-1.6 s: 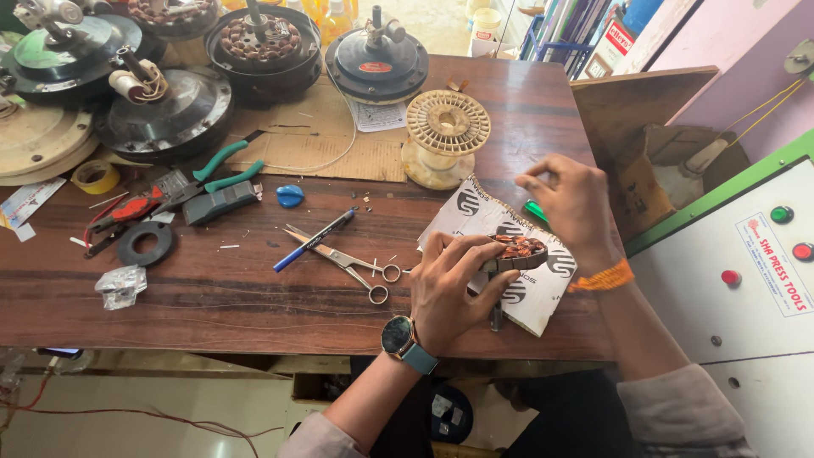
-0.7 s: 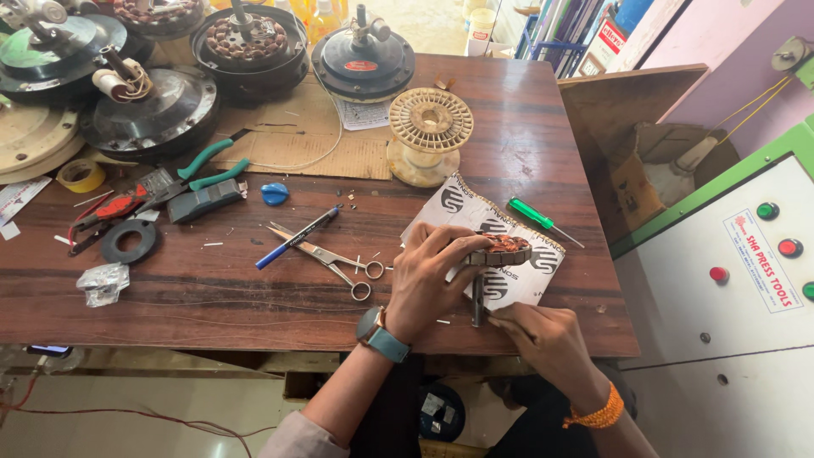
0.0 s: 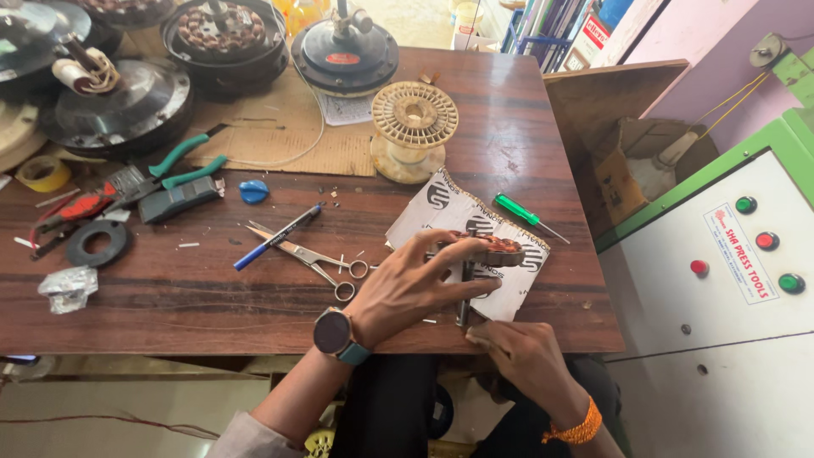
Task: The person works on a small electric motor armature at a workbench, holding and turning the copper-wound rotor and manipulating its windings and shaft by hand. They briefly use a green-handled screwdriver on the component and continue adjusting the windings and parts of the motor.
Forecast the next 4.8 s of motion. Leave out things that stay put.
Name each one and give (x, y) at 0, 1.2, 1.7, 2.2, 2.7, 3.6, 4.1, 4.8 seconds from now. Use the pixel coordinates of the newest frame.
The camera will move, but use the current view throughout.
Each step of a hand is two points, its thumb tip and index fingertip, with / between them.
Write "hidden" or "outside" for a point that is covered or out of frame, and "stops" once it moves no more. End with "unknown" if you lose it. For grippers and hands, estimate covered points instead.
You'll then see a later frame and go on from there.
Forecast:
copper-wound motor armature with shaft: (481, 252) (491, 204) (459, 220) (482, 214) (478, 193) (484, 179) (495, 186) (498, 194)
left hand: (451, 288)/(497, 283) (485, 225)/(482, 222) (460, 238)/(470, 210) (481, 225)/(489, 202) (479, 232)/(496, 221) (483, 200)/(477, 193) (506, 207)/(516, 179) (500, 224)/(526, 212)
right hand: (480, 343)/(474, 332) (500, 162)/(502, 160) (492, 182)/(491, 176) (502, 286)/(500, 273) (479, 264)/(475, 256) (511, 169)/(516, 167) (518, 167)/(522, 165) (502, 236)/(511, 240)

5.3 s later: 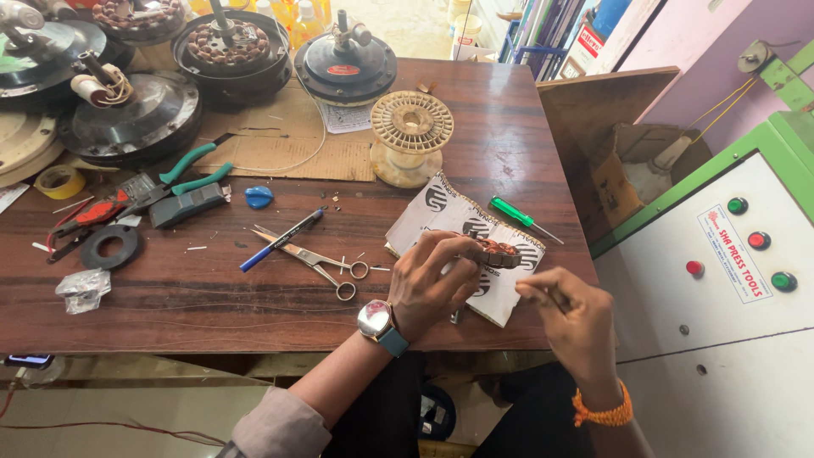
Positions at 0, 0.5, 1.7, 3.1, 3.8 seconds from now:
copper-wound motor armature with shaft: (480, 252) (486, 246) (515, 225) (476, 232) (486, 232)
left hand: (478, 270)/(471, 270) (498, 279)/(500, 249) (530, 240)/(525, 211) (476, 252)/(468, 248) (500, 253)/(515, 228)
right hand: (521, 288)/(526, 283) (512, 241)/(517, 238) (561, 217)/(563, 214) (518, 246)/(520, 242) (506, 200)/(508, 198)

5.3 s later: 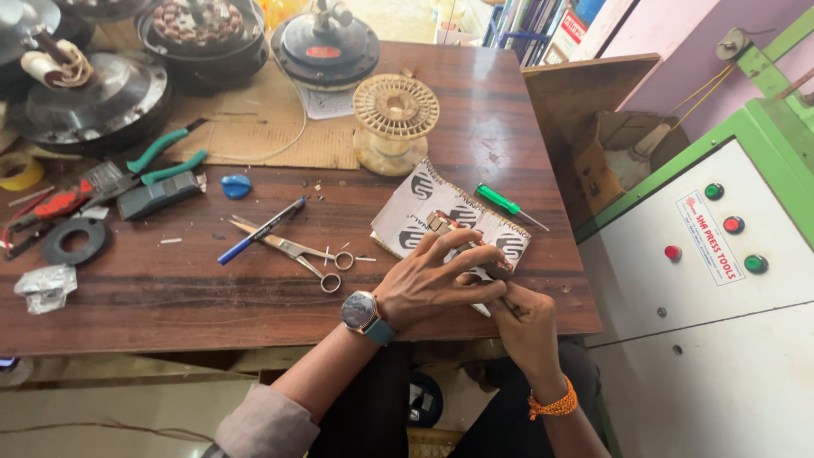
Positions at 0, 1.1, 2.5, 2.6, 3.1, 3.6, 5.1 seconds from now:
copper-wound motor armature with shaft: (469, 243) (461, 218) (479, 216) (478, 211) (470, 210) (451, 213) (400, 214)
left hand: (468, 290)/(504, 288) (473, 255)/(461, 258) (483, 261)/(476, 264) (485, 257)/(477, 261) (479, 247)/(481, 229) (437, 228)/(477, 206) (365, 212)/(362, 192)
right hand: (485, 292)/(484, 289) (496, 287)/(490, 279) (533, 241)/(510, 230) (531, 225)/(499, 222) (512, 228)/(494, 233) (492, 242)/(487, 235) (422, 252)/(412, 235)

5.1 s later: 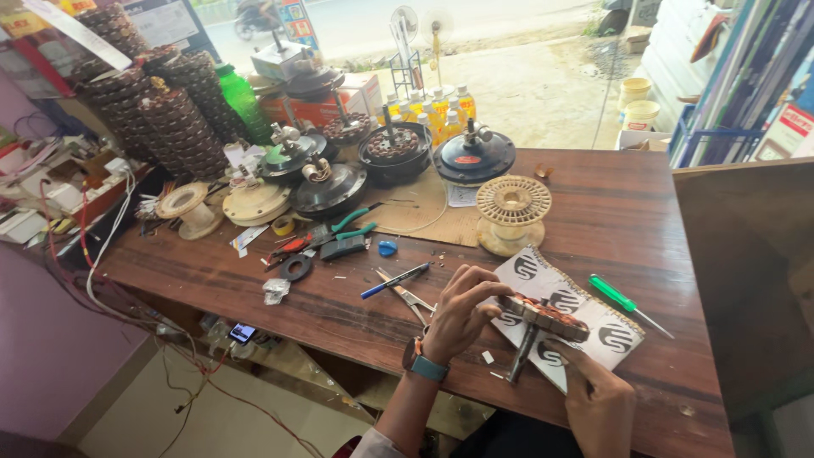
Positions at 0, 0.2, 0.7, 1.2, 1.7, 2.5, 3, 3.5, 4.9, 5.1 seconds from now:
copper-wound motor armature with shaft: (541, 317) (535, 315) (535, 317) (544, 335) (550, 334) (552, 338) (567, 343) (577, 343) (580, 345) (592, 353)
left hand: (507, 307)/(508, 289) (499, 303)/(503, 286) (503, 295)/(504, 279) (527, 383)/(548, 361) (526, 381)/(558, 358) (530, 373)/(578, 372) (504, 379)/(527, 363) (559, 389)/(596, 371) (616, 395)/(601, 368) (615, 386)/(630, 335)
right hand: (564, 360)/(556, 340) (558, 357)/(550, 334) (560, 360)/(549, 339) (574, 390)/(566, 369) (579, 384)/(571, 365) (568, 392)/(563, 386) (585, 396)/(570, 367) (606, 409)/(600, 395) (618, 323)/(620, 319) (658, 331)/(661, 326)

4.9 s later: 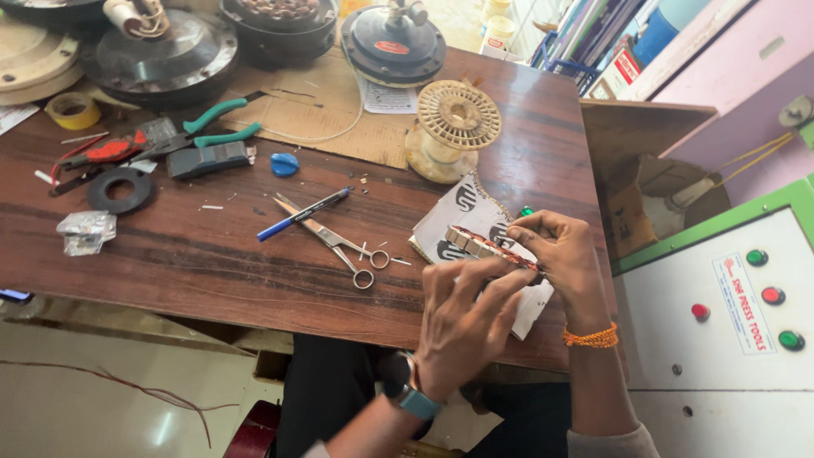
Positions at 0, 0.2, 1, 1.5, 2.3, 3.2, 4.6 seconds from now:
left hand: (521, 300)/(515, 279) (514, 290)/(538, 244) (492, 302)/(507, 300) (493, 272)/(478, 273) (502, 288)/(506, 250) (490, 274)/(504, 250) (499, 266)/(512, 232)
right hand: (509, 228)/(508, 224) (540, 235)/(541, 229) (496, 318)/(500, 312) (537, 267)/(536, 265) (507, 222)/(507, 220) (489, 291)/(489, 283) (508, 218)/(506, 216)

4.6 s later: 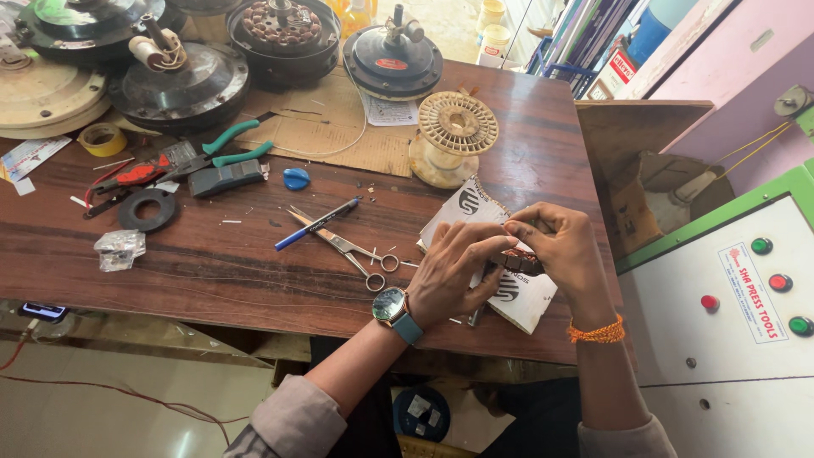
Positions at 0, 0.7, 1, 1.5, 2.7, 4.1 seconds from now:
left hand: (502, 271)/(512, 237) (495, 278)/(517, 251) (490, 274)/(512, 251) (505, 307)/(524, 298) (516, 284)/(522, 257) (503, 275)/(532, 255)
right hand: (509, 224)/(508, 222) (539, 295)/(540, 288) (511, 294)/(514, 290) (501, 319)/(503, 315) (526, 229)/(524, 223) (512, 309)/(517, 304)

